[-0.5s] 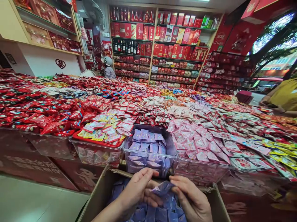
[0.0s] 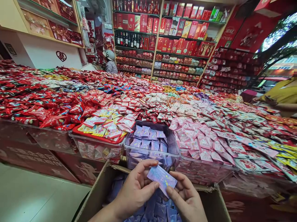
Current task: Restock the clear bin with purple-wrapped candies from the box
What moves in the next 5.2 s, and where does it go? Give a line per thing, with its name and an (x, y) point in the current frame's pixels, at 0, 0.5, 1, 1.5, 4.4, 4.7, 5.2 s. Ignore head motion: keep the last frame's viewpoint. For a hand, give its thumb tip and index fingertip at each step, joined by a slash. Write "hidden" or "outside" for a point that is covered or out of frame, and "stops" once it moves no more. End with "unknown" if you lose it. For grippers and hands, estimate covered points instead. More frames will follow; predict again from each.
purple-wrapped candy: (162, 179) (163, 185) (162, 182) (162, 169) hidden hidden hidden
left hand: (159, 183)/(157, 163) (161, 186)/(158, 171) (155, 173)/(154, 167) (148, 165)/(151, 165) (162, 186)/(160, 181) (163, 179)/(161, 180) (162, 183)/(158, 187)
right hand: (170, 188)/(170, 175) (170, 188)/(171, 191) (168, 187)/(171, 184) (173, 179)/(166, 176) (169, 183)/(164, 184) (174, 180)/(170, 186) (170, 190)/(169, 183)

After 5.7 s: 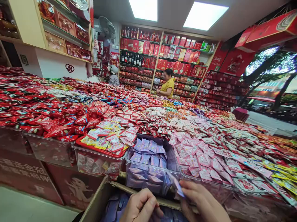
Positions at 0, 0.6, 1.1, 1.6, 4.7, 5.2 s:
left hand: (157, 198)/(158, 210) (163, 221)/outside outside outside unknown

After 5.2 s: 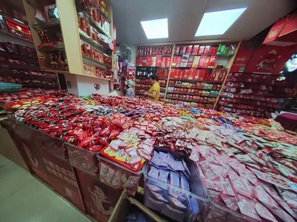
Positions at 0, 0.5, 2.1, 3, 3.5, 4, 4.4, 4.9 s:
purple-wrapped candy: hidden outside (191, 181) (182, 164) hidden hidden hidden hidden

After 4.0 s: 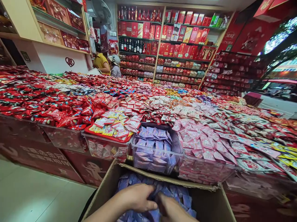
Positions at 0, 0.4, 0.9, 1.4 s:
purple-wrapped candy: hidden (165, 197) (168, 195) (168, 189)
left hand: (156, 208)/(157, 197) (170, 207)/(171, 197) (169, 184)/(171, 191) (168, 180)/(165, 185)
right hand: (163, 217)/(158, 204) (171, 200)/(169, 192) (174, 194)/(177, 202) unknown

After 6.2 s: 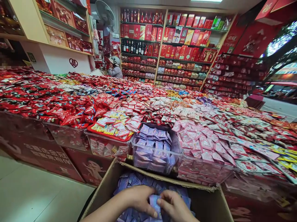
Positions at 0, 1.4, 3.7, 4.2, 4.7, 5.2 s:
purple-wrapped candy: (155, 205) (170, 183) (160, 134) hidden hidden hidden
left hand: (157, 220)/(158, 199) (166, 180)/(164, 183) (161, 214)/(168, 211) (151, 218)/(151, 208) (147, 209)/(153, 198) (159, 206)/(166, 193)
right hand: (156, 203)/(160, 209) (176, 180)/(176, 178) (159, 136)/(160, 134) unknown

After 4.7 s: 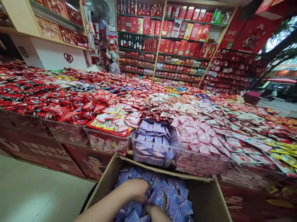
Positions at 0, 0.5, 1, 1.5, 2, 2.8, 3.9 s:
purple-wrapped candy: hidden (164, 190) (166, 189) (155, 141) hidden hidden hidden
purple-wrapped candy: hidden hidden hidden (166, 195) (164, 194) (165, 196) (165, 181)
left hand: (147, 200)/(152, 190) (159, 196)/(165, 184) (166, 183)/(168, 184) (164, 190)/(167, 188) (163, 192)/(165, 188) (163, 193)/(166, 190) (166, 185)/(159, 195)
right hand: outside/(143, 215) (167, 184)/(169, 188) (170, 182)/(171, 189) (156, 141)/(154, 140) (148, 150)/(148, 148) (148, 155)/(148, 150) (170, 189)/(173, 189)

